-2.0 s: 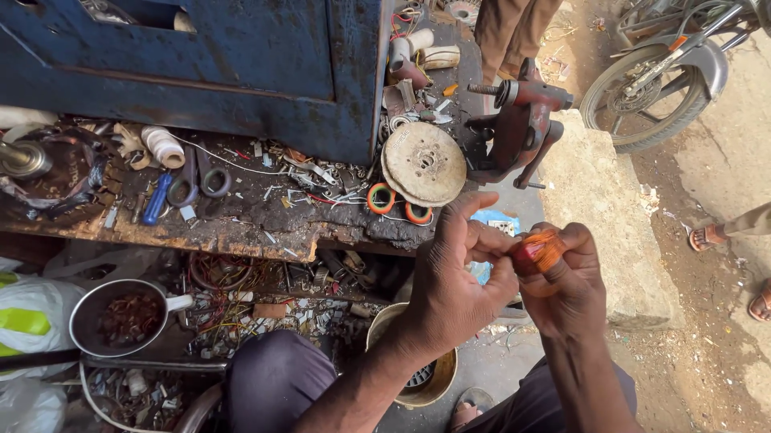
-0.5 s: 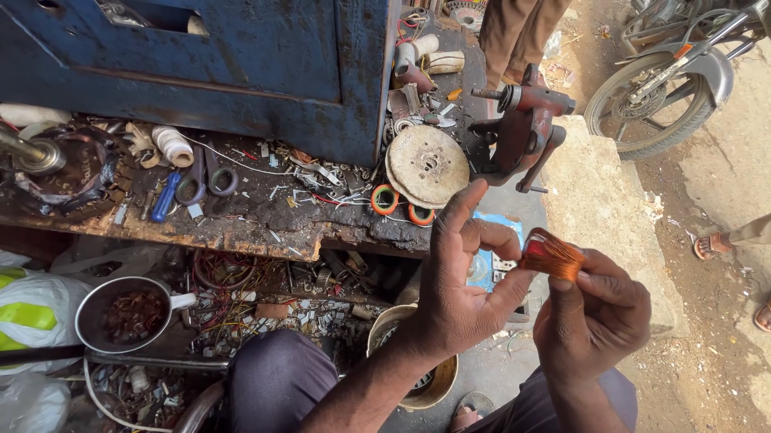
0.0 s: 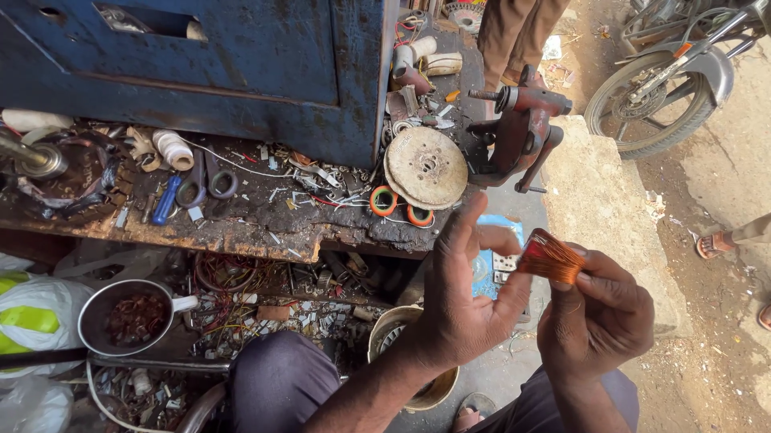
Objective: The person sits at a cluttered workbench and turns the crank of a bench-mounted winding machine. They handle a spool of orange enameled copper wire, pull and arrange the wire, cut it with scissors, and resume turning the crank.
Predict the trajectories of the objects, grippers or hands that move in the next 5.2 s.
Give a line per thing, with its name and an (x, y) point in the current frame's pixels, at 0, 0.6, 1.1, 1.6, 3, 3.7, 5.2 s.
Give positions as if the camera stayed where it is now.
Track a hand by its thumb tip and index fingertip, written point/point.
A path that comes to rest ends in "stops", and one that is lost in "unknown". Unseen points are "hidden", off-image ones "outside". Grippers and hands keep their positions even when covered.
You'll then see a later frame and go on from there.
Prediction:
copper wire coil: (553, 259) (552, 260) (567, 263) (568, 274) (543, 274) (544, 243) (557, 256)
red coil former block: (535, 251) (532, 255) (549, 257) (549, 265) (528, 280) (535, 249) (540, 255)
left hand: (528, 267)/(483, 199) (523, 268)/(503, 209) (543, 280)/(494, 200) (535, 285)/(490, 234) (510, 276)/(513, 256) (509, 257)/(523, 244) (497, 245)/(497, 223)
right hand: (565, 275)/(584, 283) (557, 283)/(578, 289) (575, 282)/(597, 289) (570, 294)/(590, 304) (550, 276)/(542, 255) (551, 260)/(546, 241) (574, 272)/(588, 270)

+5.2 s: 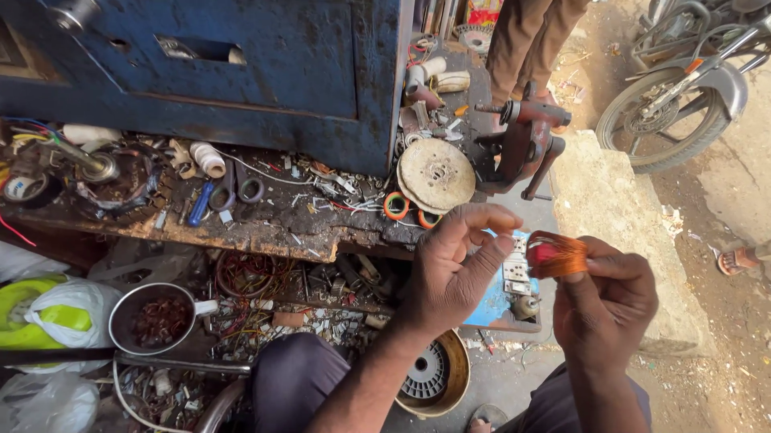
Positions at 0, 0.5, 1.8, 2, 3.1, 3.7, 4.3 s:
copper wire coil: (561, 256) (550, 270) (510, 262) (512, 268) (537, 248) (510, 339) (507, 336)
red coil former block: (545, 255) (531, 277) (519, 272) (525, 273) (481, 201) (438, 174) (438, 174)
left hand: (504, 243)/(504, 224) (517, 269)/(515, 232) (486, 251)/(497, 239) (486, 250)/(504, 243) (472, 221)/(484, 199) (527, 326)/(545, 298) (497, 333)/(498, 323)
right hand: (578, 272)/(591, 269) (555, 275)/(562, 267) (544, 276)/(546, 277) (542, 274)/(549, 270) (561, 255)/(567, 255) (527, 318)/(523, 288) (523, 340)/(511, 321)

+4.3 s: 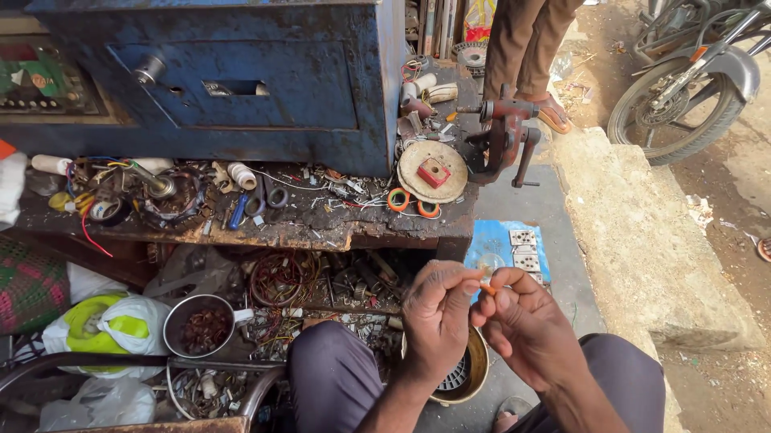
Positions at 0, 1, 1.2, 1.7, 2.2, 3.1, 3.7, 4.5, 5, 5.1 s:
copper wire coil: (487, 287) (464, 332) (463, 328) (451, 310) (350, 307) (308, 205) (356, 307) (355, 323) (350, 315) (351, 311)
white thread: (289, 184) (289, 184) (289, 184) (289, 184) (289, 184) (272, 142) (340, 238) (357, 228) (351, 229) (346, 234)
left hand: (473, 280)/(473, 272) (440, 325)/(446, 299) (431, 329)/(446, 287) (437, 317)/(421, 271) (342, 299)/(341, 288) (288, 191)/(298, 182) (349, 284)/(355, 277) (350, 304)/(356, 300) (347, 305)/(347, 295) (349, 301)/(351, 290)
right hand: (504, 294)/(495, 281) (488, 330)/(482, 327) (488, 325)/(478, 320) (476, 300)/(470, 295) (412, 282)/(407, 251) (276, 130)/(277, 136) (323, 209)/(285, 186) (365, 283)/(337, 270) (378, 258)/(379, 260) (369, 282)/(363, 278)

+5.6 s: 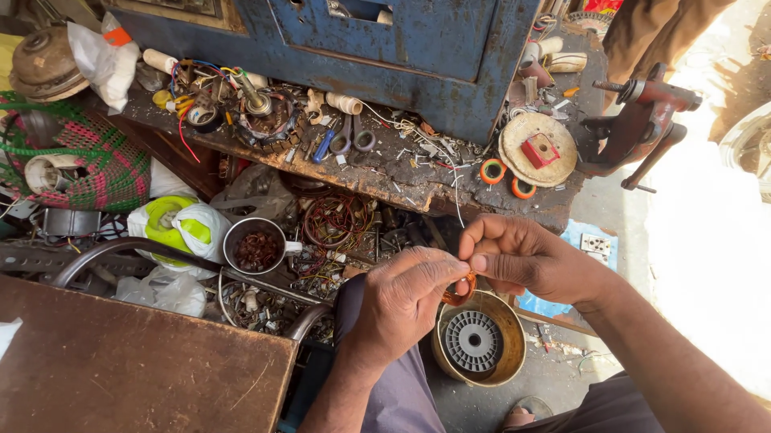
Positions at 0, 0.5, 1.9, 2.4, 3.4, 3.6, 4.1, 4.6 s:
copper wire coil: (459, 287) (450, 268) (454, 263) (463, 239) (470, 238) (473, 228) (474, 232) (471, 266)
white thread: (458, 207) (457, 214) (462, 217) (458, 203) (456, 199) (454, 189) (456, 197) (456, 189)
left hand: (456, 274)/(463, 265) (436, 270)/(425, 232) (438, 238)/(432, 230) (463, 256)/(465, 243) (467, 251)/(470, 230) (473, 254)/(473, 248) (479, 251)/(477, 234) (475, 238)/(475, 238)
right hand: (473, 264)/(464, 263) (473, 252)/(469, 252) (467, 277)/(461, 264) (497, 244)/(483, 236) (500, 240)/(486, 241) (504, 232)/(492, 225) (509, 231)/(494, 229) (487, 251)/(479, 245)

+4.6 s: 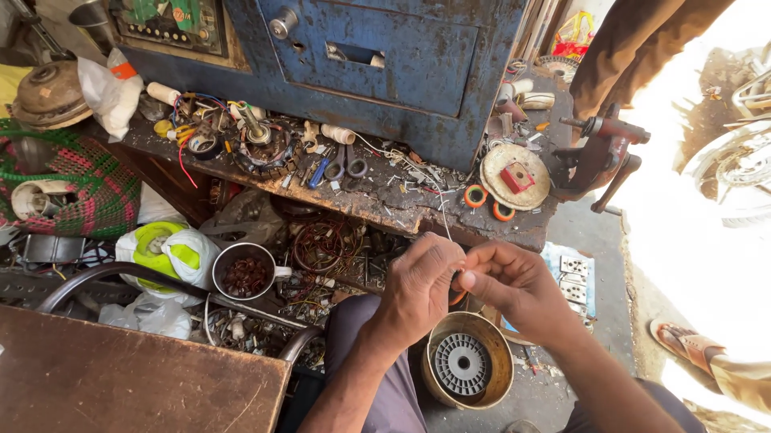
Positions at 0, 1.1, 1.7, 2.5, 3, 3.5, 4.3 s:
copper wire coil: (458, 286) (439, 272) (445, 272) (454, 272) (461, 272) hidden hidden
white thread: (443, 214) (418, 210) (416, 208) (430, 214) (399, 205) (403, 208) (414, 220)
left hand: (461, 259)/(461, 259) (459, 254)/(448, 230) (464, 256)/(458, 245) (435, 248)/(433, 250) (453, 270)/(449, 269) (453, 263)/(447, 244) (463, 263)/(462, 255)
right hand: (473, 272)/(465, 267) (471, 260)/(473, 255) (480, 251)/(469, 251) (476, 263)/(469, 266) (467, 268)/(454, 267) (466, 266)/(467, 263) (482, 258)/(473, 262)

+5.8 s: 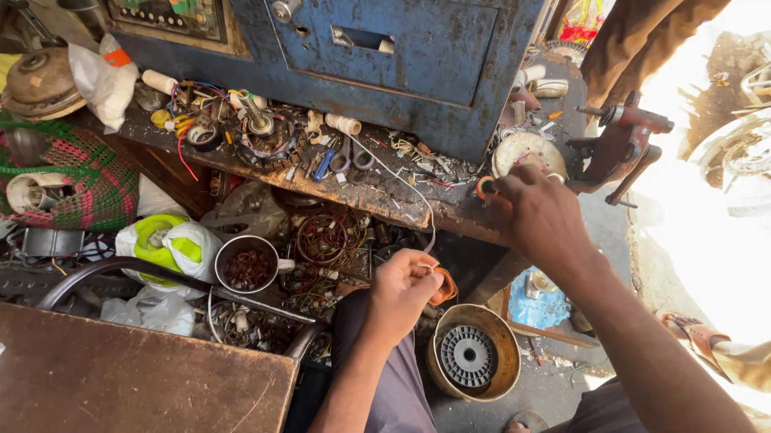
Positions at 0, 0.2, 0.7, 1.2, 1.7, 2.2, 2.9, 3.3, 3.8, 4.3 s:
copper wire coil: (441, 286) (450, 287) (449, 285) (453, 271) (448, 266) (465, 258) (465, 275) (423, 263) (402, 323) (453, 310)
orange-handled scissors: (489, 189) (489, 186) (494, 205) (499, 225) (526, 250) (477, 324) (473, 315) (463, 303) (442, 186) (440, 174)
left hand: (439, 272)/(439, 265) (438, 293)/(439, 268) (434, 271)/(439, 268) (425, 261)/(431, 263) (420, 260)/(423, 258) (437, 264)/(442, 259) (447, 273)/(447, 268) (418, 263)/(415, 257) (381, 314)/(377, 278) (453, 318)/(447, 265)
right hand: (496, 203)/(495, 188) (496, 195)/(500, 183) (496, 227)/(493, 216) (490, 233)/(507, 208) (521, 266)/(526, 211) (498, 353)/(458, 316) (482, 345)/(454, 304) (469, 328)/(447, 286) (431, 167)/(443, 160) (465, 320)/(457, 306)

